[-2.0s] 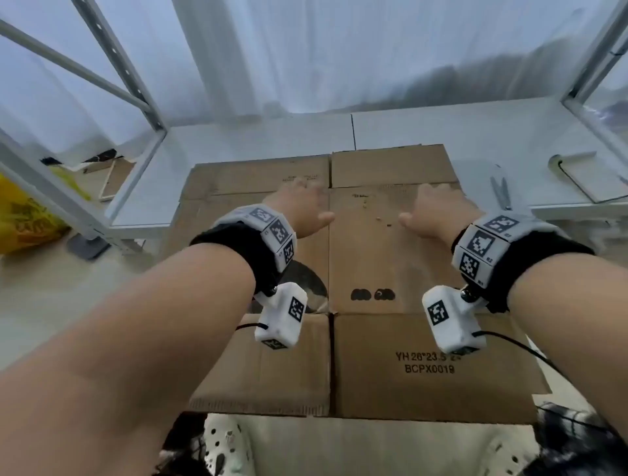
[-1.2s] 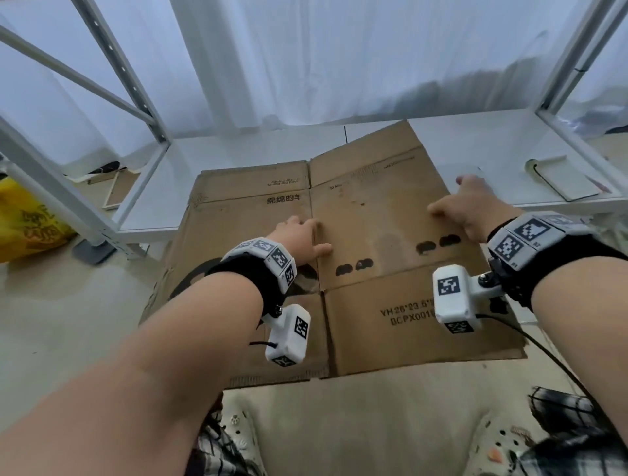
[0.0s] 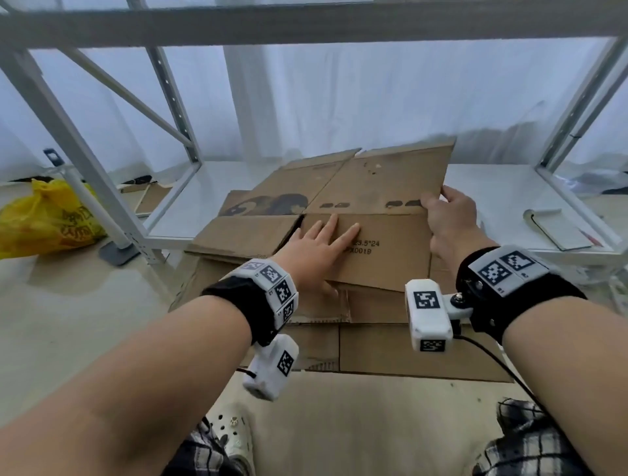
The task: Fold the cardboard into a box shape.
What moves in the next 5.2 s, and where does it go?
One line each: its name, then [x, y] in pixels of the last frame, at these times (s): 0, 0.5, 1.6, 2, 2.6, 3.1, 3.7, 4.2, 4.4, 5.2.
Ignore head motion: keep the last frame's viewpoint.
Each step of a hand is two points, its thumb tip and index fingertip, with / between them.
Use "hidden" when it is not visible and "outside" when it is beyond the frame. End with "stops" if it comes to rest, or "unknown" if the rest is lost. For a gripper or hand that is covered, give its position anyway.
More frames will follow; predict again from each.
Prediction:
printed brown cardboard box: [329, 211] [327, 221] [332, 231] [311, 173] [307, 148] [326, 57] [381, 29] [328, 152] [318, 144] [339, 151]
left hand: [337, 295]/[357, 223] [331, 262]/[343, 257] [315, 230]/[302, 208] [273, 192]/[237, 148] [200, 97]/[207, 105] outside outside outside outside [312, 13]/[303, 2]
right hand: [420, 197]/[415, 187] [400, 260]/[415, 255] [377, 242]/[370, 246] [391, 142]/[378, 141] [409, 65]/[402, 50] outside outside [486, 17]/[511, 13] outside outside

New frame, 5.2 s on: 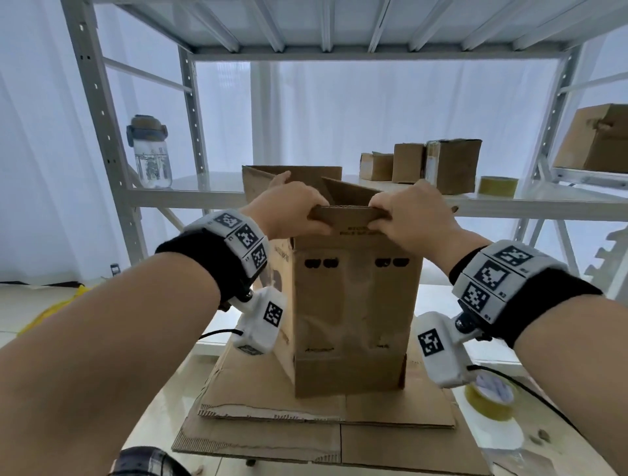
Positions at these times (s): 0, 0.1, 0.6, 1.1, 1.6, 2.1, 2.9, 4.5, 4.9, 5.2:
printed brown cardboard box: [343, 285] [344, 283] [333, 282] [328, 287] [326, 285] [323, 284] [314, 284] [321, 289] [319, 283] [318, 278]
left hand: [332, 231]/[327, 222] [317, 228]/[307, 232] [297, 225]/[286, 234] [281, 212]/[273, 217] [270, 202]/[263, 225] [269, 226]/[241, 212] [292, 262]/[288, 232] [268, 324]/[271, 333] unknown
right hand: [369, 216]/[372, 218] [351, 221]/[364, 222] [385, 174]/[392, 203] [378, 245]/[388, 218] [379, 214]/[396, 201] [368, 231]/[375, 206] [356, 266]/[358, 239] [363, 312]/[356, 333] unknown

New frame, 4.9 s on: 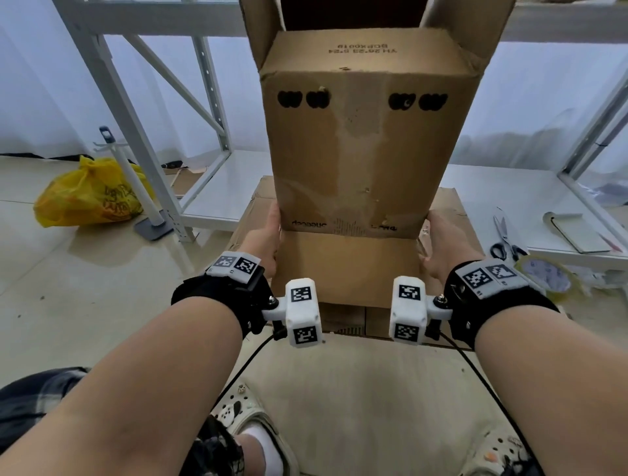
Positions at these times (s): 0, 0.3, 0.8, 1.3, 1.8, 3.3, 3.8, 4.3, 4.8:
printed brown cardboard box: [352, 141] [350, 134] [347, 122] [235, 88] [352, 176] [354, 199] [354, 201] [366, 202] [375, 201]

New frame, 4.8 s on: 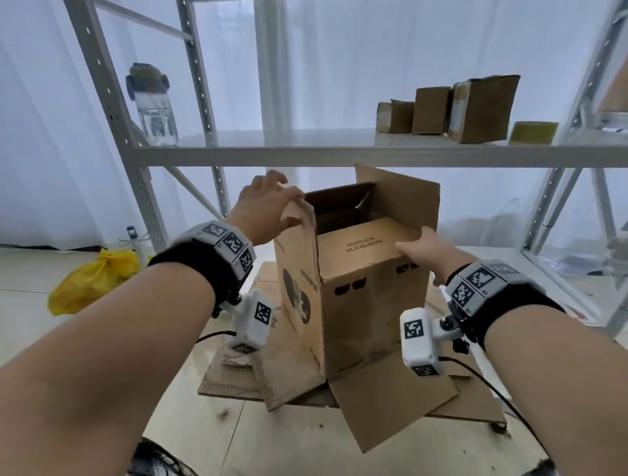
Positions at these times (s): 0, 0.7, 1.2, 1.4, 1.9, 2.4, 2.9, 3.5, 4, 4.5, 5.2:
printed brown cardboard box: [353, 285] [347, 267] [331, 280] [333, 278] [336, 280] [337, 276] [329, 268] [343, 264] [347, 269] [343, 270] [340, 270]
left hand: [296, 218]/[301, 195] [350, 188]/[343, 186] [286, 218]/[278, 197] [292, 219]/[283, 212] [329, 216]/[333, 218] [340, 258]/[337, 241] [335, 255]/[330, 235] [287, 214]/[265, 171] [297, 224]/[306, 208] [325, 243]/[324, 239] [339, 246]/[316, 232]
right hand: [395, 244]/[419, 229] [383, 212]/[387, 201] [382, 235]/[381, 248] [385, 219]/[393, 212] [406, 220]/[415, 205] [399, 226]/[409, 214] [408, 216]/[409, 209] [397, 202]/[397, 190] [389, 206]/[387, 201] [359, 203]/[368, 201] [360, 246]/[371, 233]

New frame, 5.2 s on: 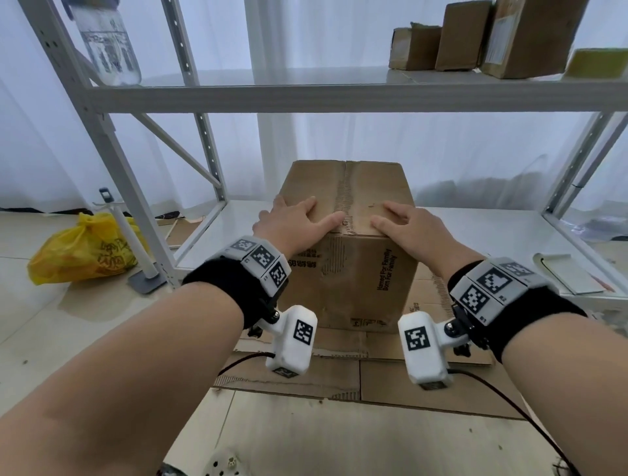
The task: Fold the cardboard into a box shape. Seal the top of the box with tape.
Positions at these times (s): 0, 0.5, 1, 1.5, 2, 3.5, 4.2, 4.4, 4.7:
printed brown cardboard box: [343, 245] [327, 239] [330, 255] [340, 248] [319, 254] [332, 246] stops
yellowish packing tape roll: hidden hidden hidden hidden hidden hidden [530, 341] [525, 329] [511, 274]
left hand: [342, 216]/[314, 197] [291, 193]/[274, 194] [302, 218]/[290, 218] [301, 198]/[287, 192] [284, 177]/[257, 183] [319, 184]/[297, 182] [469, 274]/[466, 273] [465, 274]/[461, 276] [464, 264]/[464, 254]
right hand: [370, 216]/[383, 199] [363, 199]/[381, 186] [365, 212]/[401, 201] [373, 201]/[382, 180] [362, 201]/[372, 197] [375, 180]/[380, 179] [498, 318]/[527, 319] [516, 326]/[519, 308] [517, 267]/[517, 256]

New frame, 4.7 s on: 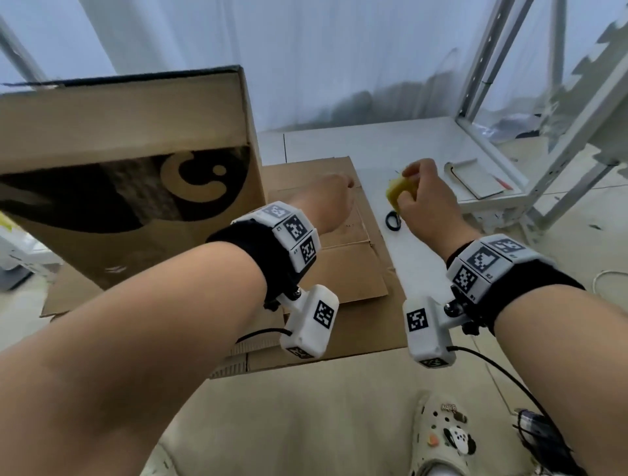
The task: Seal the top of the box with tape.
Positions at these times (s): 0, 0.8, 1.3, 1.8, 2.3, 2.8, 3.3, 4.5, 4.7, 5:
yellowish packing tape roll: [402, 193] [206, 101] [171, 101] [192, 96] [206, 95] [199, 88] [202, 86] [185, 98] [200, 94] [195, 93]
left hand: [348, 191]/[351, 178] [129, 28]/[169, 96] [103, 22]/[134, 63] [113, 19]/[139, 16] [137, 76]/[146, 29] [150, 102]/[141, 34] [150, 95]/[124, 87] [115, 99]/[105, 96] [97, 62]/[110, 29] [124, 77]/[140, 61]
right hand: [405, 185]/[405, 171] outside/[231, 45] [181, 15]/[188, 56] outside/[196, 61] outside/[213, 57] outside/[213, 38] outside/[220, 42] outside/[202, 65] outside/[210, 53] outside/[214, 57]

